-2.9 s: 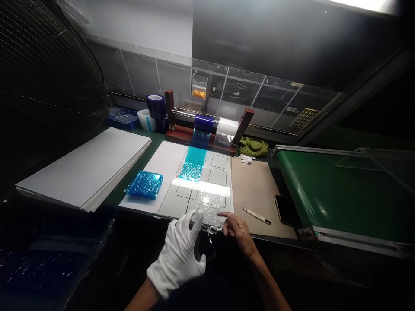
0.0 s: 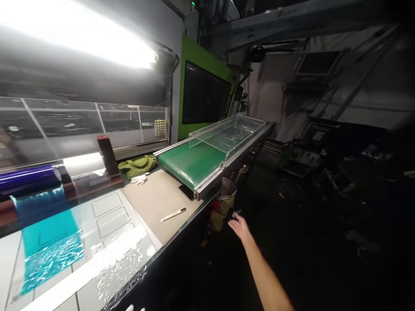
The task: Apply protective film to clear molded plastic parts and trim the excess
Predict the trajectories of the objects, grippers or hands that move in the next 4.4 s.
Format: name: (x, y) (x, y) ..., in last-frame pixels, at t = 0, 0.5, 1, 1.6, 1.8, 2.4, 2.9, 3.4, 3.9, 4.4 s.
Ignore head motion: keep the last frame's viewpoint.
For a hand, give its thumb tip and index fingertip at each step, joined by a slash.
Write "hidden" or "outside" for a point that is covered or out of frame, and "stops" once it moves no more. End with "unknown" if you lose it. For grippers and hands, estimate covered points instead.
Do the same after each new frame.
utility knife: (173, 214) (173, 214) (164, 209) (148, 229) (148, 231) (148, 233) (175, 210) stops
clear plastic plate: hidden hidden (114, 280) (136, 269) (138, 270) (141, 262) (137, 253) (136, 245) (138, 244) (121, 244)
clear plastic plate: hidden hidden (114, 265) (134, 253) (136, 255) (138, 249) (135, 241) (136, 234) (139, 232) (116, 251)
right hand: (233, 204)/(232, 205) (172, 225)/(171, 222) (162, 206)/(160, 215) (150, 265)/(150, 233) (150, 266)/(149, 236) (140, 253)/(155, 233) (162, 211)/(168, 210) (150, 212)/(150, 214) (165, 193)/(164, 204) (151, 232)/(152, 204)

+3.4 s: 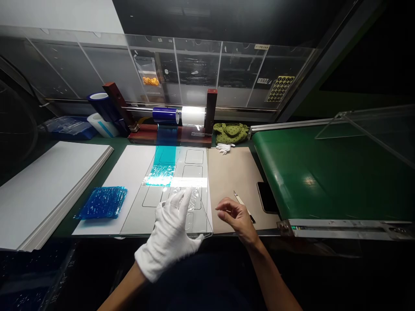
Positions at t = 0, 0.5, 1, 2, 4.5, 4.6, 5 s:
clear plastic plate: (196, 213) (198, 213) (189, 199) (185, 197) stops
clear plastic plate: (198, 216) (201, 215) (181, 213) (180, 223) stops
plastic plate with blue film: (160, 175) (160, 175) (160, 175) (160, 175) (143, 199) (136, 221) (128, 249)
blue protective film strip: (165, 153) (165, 153) (165, 153) (165, 153) (161, 159) (159, 172) (159, 184)
left hand: (198, 231)/(189, 188) (203, 229)/(194, 188) (196, 214)/(182, 185) (163, 238)/(139, 233) (126, 199)/(130, 202) (127, 210)/(129, 214) (120, 242)/(128, 242)
right hand: (219, 211)/(218, 210) (245, 202)/(238, 212) (210, 224)/(225, 195) (198, 181)/(194, 162) (143, 208)/(154, 213) (140, 222)/(153, 227) (139, 247)/(151, 252)

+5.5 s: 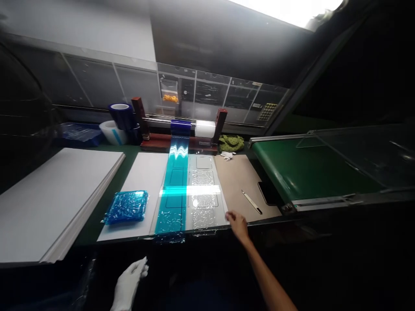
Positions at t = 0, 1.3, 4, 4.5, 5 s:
utility knife: (252, 202) (208, 205) (218, 187) (207, 181) (234, 186)
clear plastic plate: (204, 218) (204, 218) (175, 197) stops
left hand: (151, 255)/(150, 260) (186, 224)/(189, 213) (194, 192)/(190, 189) (195, 196)/(193, 191) unknown
right hand: (226, 214)/(225, 216) (201, 203)/(202, 208) (211, 187)/(211, 190) (204, 181)/(204, 186) (230, 187)/(229, 189)

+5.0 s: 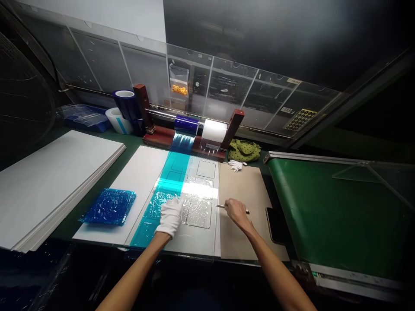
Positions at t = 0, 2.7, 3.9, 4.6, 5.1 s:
utility knife: (232, 209) (189, 225) (198, 230) (194, 237) (190, 231)
plastic plate with blue film: (139, 254) (139, 254) (145, 255) (105, 203) (111, 203)
right hand: (228, 207)/(226, 210) (190, 225)/(187, 223) (194, 228)/(190, 232) (195, 236)/(192, 236) (191, 233)/(189, 233)

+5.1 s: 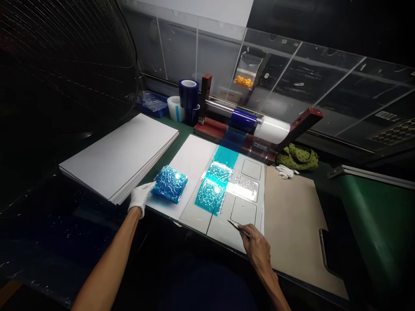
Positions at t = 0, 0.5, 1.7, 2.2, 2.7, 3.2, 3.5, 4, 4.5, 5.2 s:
utility knife: (240, 228) (233, 200) (236, 212) (231, 213) (238, 212) (239, 214) (242, 217) (246, 218) (250, 221) (260, 221)
clear plastic plate: (210, 196) (210, 196) (210, 196) (209, 196) (216, 209) (171, 179) (171, 180) (171, 182) (173, 172) (178, 160)
plastic plate with blue film: (171, 181) (169, 183) (169, 183) (169, 183) (169, 183) (169, 183) (169, 183) (169, 183) (172, 174) (178, 162)
stack of blue-filmed plates: (170, 186) (170, 186) (170, 186) (170, 186) (170, 186) (170, 186) (170, 186) (170, 186) (172, 175) (177, 164)
right hand: (242, 231)/(238, 229) (230, 194)/(226, 195) (241, 211)/(236, 209) (234, 215)/(231, 214) (231, 215)/(230, 215) (230, 219)/(230, 216) (233, 222)/(233, 220) (239, 219)/(237, 218) (245, 221)/(240, 221) (265, 220)/(262, 219)

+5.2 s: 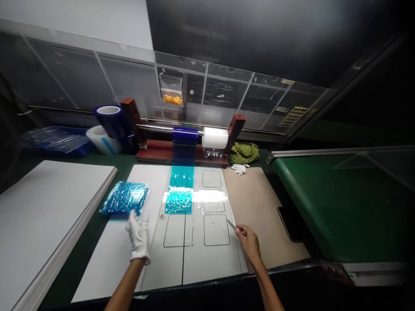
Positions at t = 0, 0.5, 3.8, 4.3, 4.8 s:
utility knife: (235, 227) (230, 214) (263, 235) stops
clear plastic plate: (124, 206) (126, 196) stops
plastic plate with blue film: (123, 209) (126, 198) stops
stack of blue-filmed plates: (123, 212) (126, 200) stops
clear protective film strip: (212, 184) (213, 186) (217, 229) stops
right hand: (236, 229)/(234, 228) (232, 216)/(230, 216) unknown

